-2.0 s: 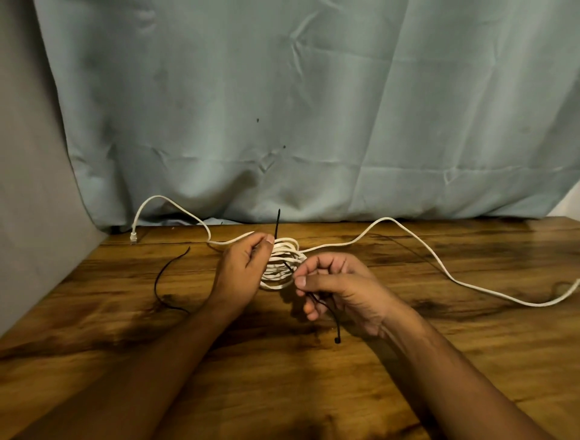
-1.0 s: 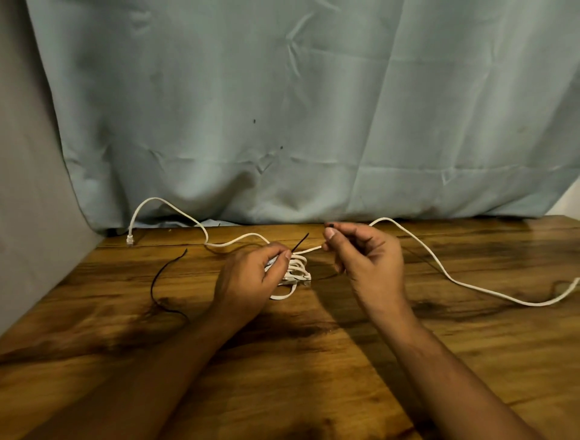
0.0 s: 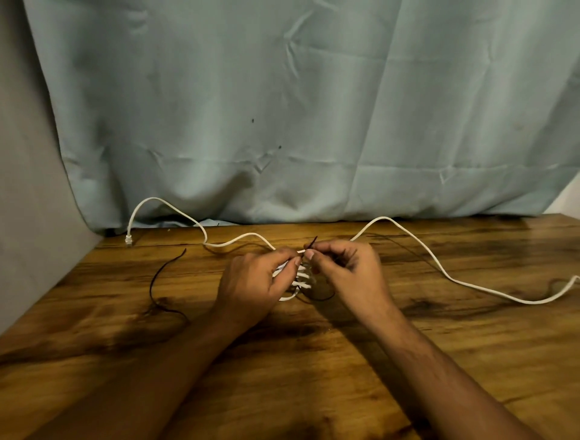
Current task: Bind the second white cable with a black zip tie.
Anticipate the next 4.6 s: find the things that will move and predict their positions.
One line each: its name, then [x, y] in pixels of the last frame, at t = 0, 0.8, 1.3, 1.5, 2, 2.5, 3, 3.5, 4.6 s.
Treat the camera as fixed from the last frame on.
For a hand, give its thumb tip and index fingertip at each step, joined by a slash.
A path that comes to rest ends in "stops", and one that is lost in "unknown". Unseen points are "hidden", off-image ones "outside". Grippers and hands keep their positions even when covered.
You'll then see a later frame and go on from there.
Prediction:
coiled white cable: [290, 278] [290, 277] [289, 276] [290, 278] [291, 280] [297, 287] [300, 290] stops
black zip tie: [310, 296] [311, 290] [311, 289] [311, 291] [310, 300] [310, 295] [311, 277] [305, 260] [306, 253]
left hand: [297, 256]/[300, 252] [295, 255]/[297, 251] [292, 254]/[295, 251] [293, 255]/[296, 253] [296, 257]/[300, 254] [299, 259]/[306, 268] [303, 261]/[311, 266] stops
right hand: [309, 254]/[304, 249] [316, 246]/[313, 238] [318, 243]/[315, 232] [314, 246]/[311, 238] [310, 257]/[306, 243] [313, 257]/[318, 251] [317, 254]/[320, 251] [338, 231]/[346, 227] [307, 259]/[308, 254]

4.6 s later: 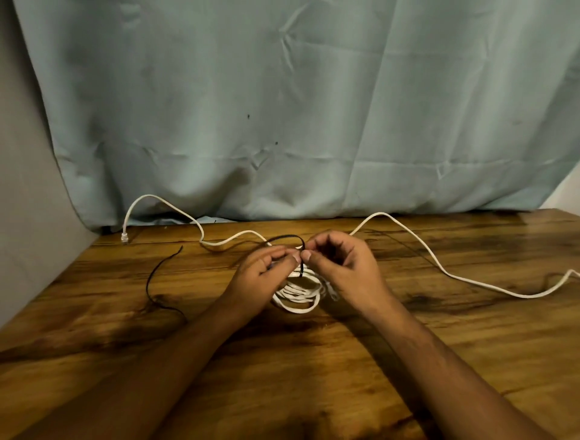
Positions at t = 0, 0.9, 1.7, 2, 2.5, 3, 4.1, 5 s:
coiled white cable: [297, 288] [300, 285] [306, 292] [312, 293] [312, 288] [319, 294] [318, 298] [302, 285]
black zip tie: [302, 249] [313, 246] [321, 245] [322, 244] [324, 241] [326, 245] [322, 266] [305, 274]
left hand: [299, 253]/[306, 258] [294, 251]/[295, 268] [310, 263]/[313, 269] [313, 273]/[314, 260] [311, 264]/[315, 275] [318, 275]/[319, 266] [320, 276]/[324, 263] [296, 259]/[303, 265]
right hand: [304, 255]/[304, 250] [313, 244]/[311, 242] [319, 240]/[317, 242] [321, 241]/[318, 242] [326, 236]/[326, 241] [325, 243]/[327, 244] [315, 272]/[314, 270] [302, 270]/[311, 254]

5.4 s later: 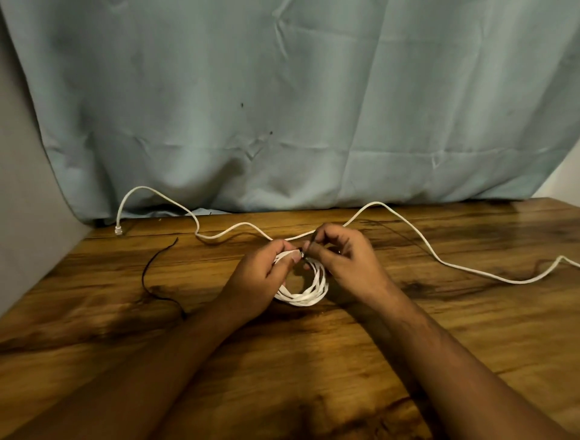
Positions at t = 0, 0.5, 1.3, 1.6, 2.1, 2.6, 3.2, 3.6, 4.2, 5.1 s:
coiled white cable: [301, 279] [307, 286] [317, 287] [305, 283] [302, 281] [297, 279] [300, 286] [311, 289] [313, 292] [302, 284]
black zip tie: [304, 251] [316, 241] [315, 259] [303, 256] [303, 262] [301, 263] [304, 261] [315, 260] [315, 267] [305, 264]
left hand: [296, 253]/[301, 261] [306, 264]/[303, 253] [312, 265]/[314, 254] [301, 264]/[304, 256] [295, 256]/[305, 258] [292, 252]/[296, 262] [295, 263]/[296, 261] [311, 269]/[310, 251] [311, 269]/[318, 260] [300, 257]/[308, 260]
right hand: [303, 246]/[312, 252] [307, 246]/[310, 258] [310, 271]/[308, 275] [302, 253]/[298, 260] [308, 284]/[301, 251] [302, 258]/[298, 252] [303, 253]/[315, 265] [310, 256]/[309, 262] [304, 271]/[306, 272] [299, 285]/[297, 278]

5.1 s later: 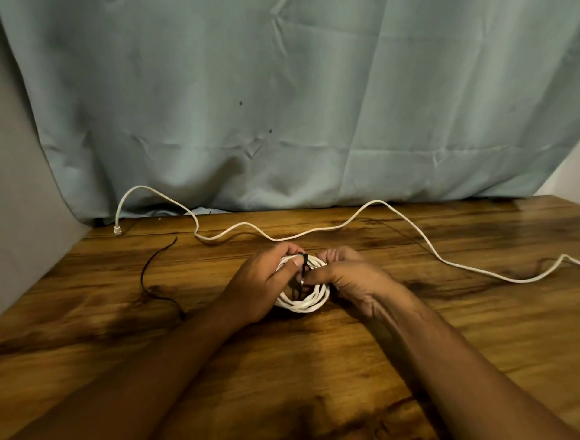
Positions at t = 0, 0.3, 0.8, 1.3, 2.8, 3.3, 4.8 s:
coiled white cable: [302, 283] [297, 278] [297, 279] [293, 276] [288, 277] [287, 276] [293, 277]
black zip tie: [304, 263] [299, 249] [299, 254] [292, 252] [293, 254] [288, 252] [295, 253]
left hand: [299, 256]/[307, 259] [289, 246]/[299, 261] [298, 260]/[302, 250] [293, 258]/[291, 246] [291, 259]/[297, 250] [287, 257]/[291, 250] [294, 259]/[300, 250]
right hand: [299, 285]/[296, 278] [293, 258]/[303, 244] [302, 250]/[311, 256] [300, 249]/[304, 251] [308, 245]/[305, 250] [304, 248]/[302, 238] [305, 252]/[298, 248]

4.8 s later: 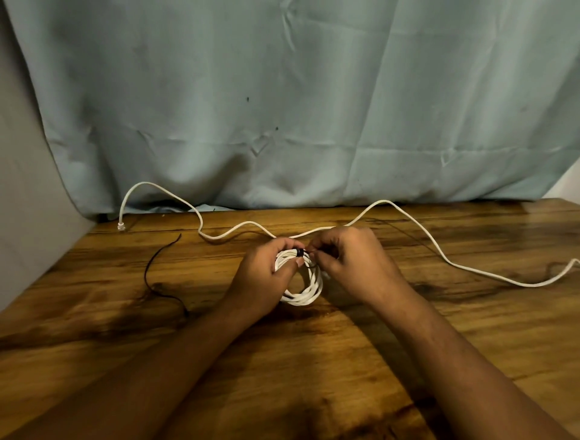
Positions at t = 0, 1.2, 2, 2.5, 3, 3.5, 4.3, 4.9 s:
left hand: [300, 258]/[306, 249] [302, 258]/[307, 244] [304, 260]/[300, 240] [303, 258]/[300, 239] [302, 258]/[297, 237] [302, 258]/[300, 239] [303, 259]/[296, 234] [303, 258]/[296, 241]

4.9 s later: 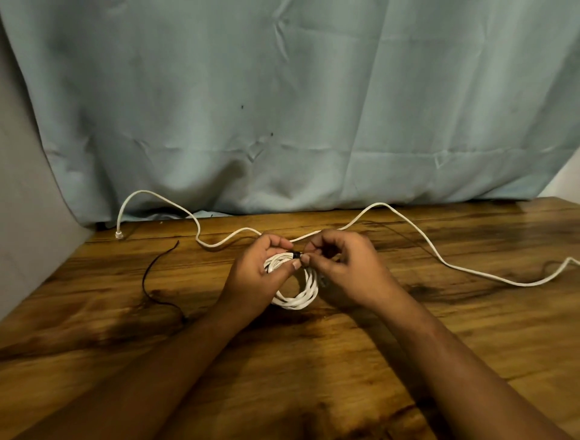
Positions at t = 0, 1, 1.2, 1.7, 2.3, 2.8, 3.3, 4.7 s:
coiled white cable: [292, 280] [294, 274] [294, 274] [292, 276] [298, 282] [294, 285] [289, 290] [303, 270]
black zip tie: [297, 255] [298, 250] [297, 251] [293, 253] [298, 258] [293, 261] [288, 264] [307, 246]
left hand: [300, 262]/[292, 246] [291, 249]/[288, 247] [289, 250]/[287, 248] [285, 248]/[285, 248] [289, 250]/[294, 253] [288, 249]/[289, 252] [275, 247]/[278, 249] [295, 259]/[297, 249]
right hand: [304, 257]/[306, 256] [305, 258]/[306, 250] [305, 260]/[305, 252] [304, 260]/[302, 253] [300, 265]/[296, 246] [296, 266]/[293, 252] [292, 270]/[289, 258] [308, 254]/[318, 246]

